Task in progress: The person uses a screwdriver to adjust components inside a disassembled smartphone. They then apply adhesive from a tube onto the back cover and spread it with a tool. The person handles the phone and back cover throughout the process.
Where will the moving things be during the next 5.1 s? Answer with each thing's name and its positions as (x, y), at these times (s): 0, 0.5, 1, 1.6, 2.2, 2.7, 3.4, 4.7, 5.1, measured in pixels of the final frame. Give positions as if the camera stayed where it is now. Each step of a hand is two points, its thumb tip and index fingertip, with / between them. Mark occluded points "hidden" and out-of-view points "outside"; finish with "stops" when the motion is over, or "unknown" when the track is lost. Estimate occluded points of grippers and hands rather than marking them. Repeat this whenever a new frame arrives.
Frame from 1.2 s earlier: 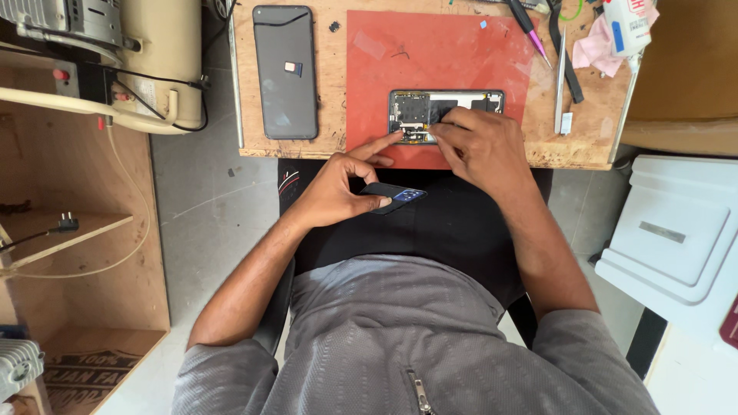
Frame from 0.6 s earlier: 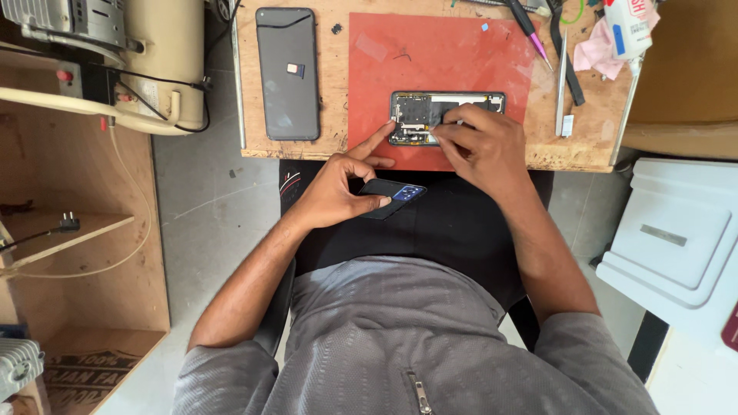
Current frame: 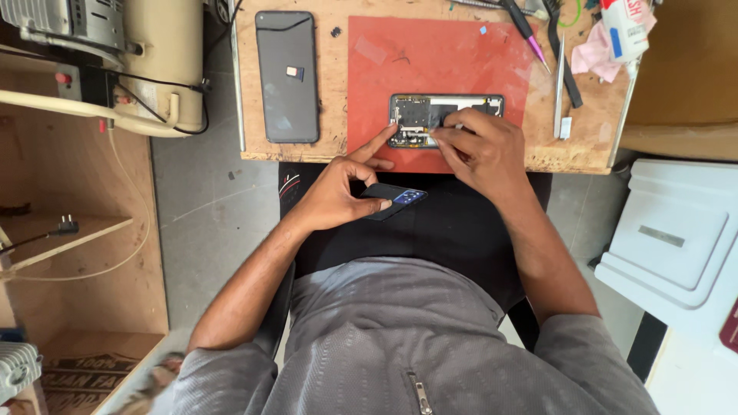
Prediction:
black phone back cover with blue camera panel: (390, 199) (389, 199) (389, 195) (388, 198) (388, 197) (389, 197) (391, 200) (400, 158) (401, 160)
silver metal tweezers: (447, 129) (445, 130) (445, 128) hidden hidden hidden (449, 136) (507, 198) (493, 186)
left hand: (386, 206)/(360, 198) (385, 206)/(357, 196) (384, 204)/(359, 194) (385, 204)/(357, 195) (384, 203)/(355, 194) (384, 204)/(356, 194) (385, 204)/(359, 195) (401, 155)/(392, 157) (406, 158)/(396, 163)
right hand: (436, 140)/(436, 133) (436, 140)/(434, 134) (437, 138)/(434, 134) (429, 142)/(428, 138) (427, 145)/(424, 138) (426, 143)/(424, 137) (440, 141)/(437, 136) (463, 161)/(473, 151) (448, 148)/(457, 144)

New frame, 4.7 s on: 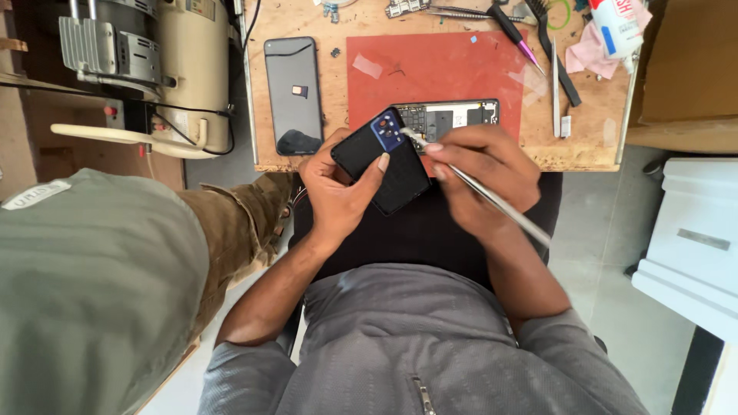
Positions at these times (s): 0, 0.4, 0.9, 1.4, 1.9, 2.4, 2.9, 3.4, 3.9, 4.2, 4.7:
black phone back cover with blue camera panel: (384, 160) (385, 162) (384, 160) (382, 160) (380, 157) (380, 156) (378, 158) (379, 162) (348, 145) (355, 147) (397, 168)
silver metal tweezers: (479, 189) (463, 179) (458, 179) (458, 188) (454, 182) (455, 179) (449, 185) (450, 191) (521, 66) (509, 74) (511, 74)
left hand: (384, 157)/(377, 159) (389, 159)/(380, 164) (390, 160)/(382, 161) (387, 157)/(378, 160) (383, 156)/(371, 162) (383, 156)/(374, 159) (381, 155)/(375, 155) (381, 156)/(373, 157) (344, 139)/(340, 131) (356, 146)/(351, 134) (408, 165)/(410, 151)
right hand: (437, 157)/(441, 146) (421, 146)/(425, 141) (417, 147)/(420, 142) (420, 152)/(424, 149) (415, 147)/(421, 143) (418, 147)/(422, 142) (415, 153)/(416, 148) (413, 152)/(413, 147) (514, 93)/(542, 97) (503, 103)/(516, 93) (443, 203)/(408, 184)

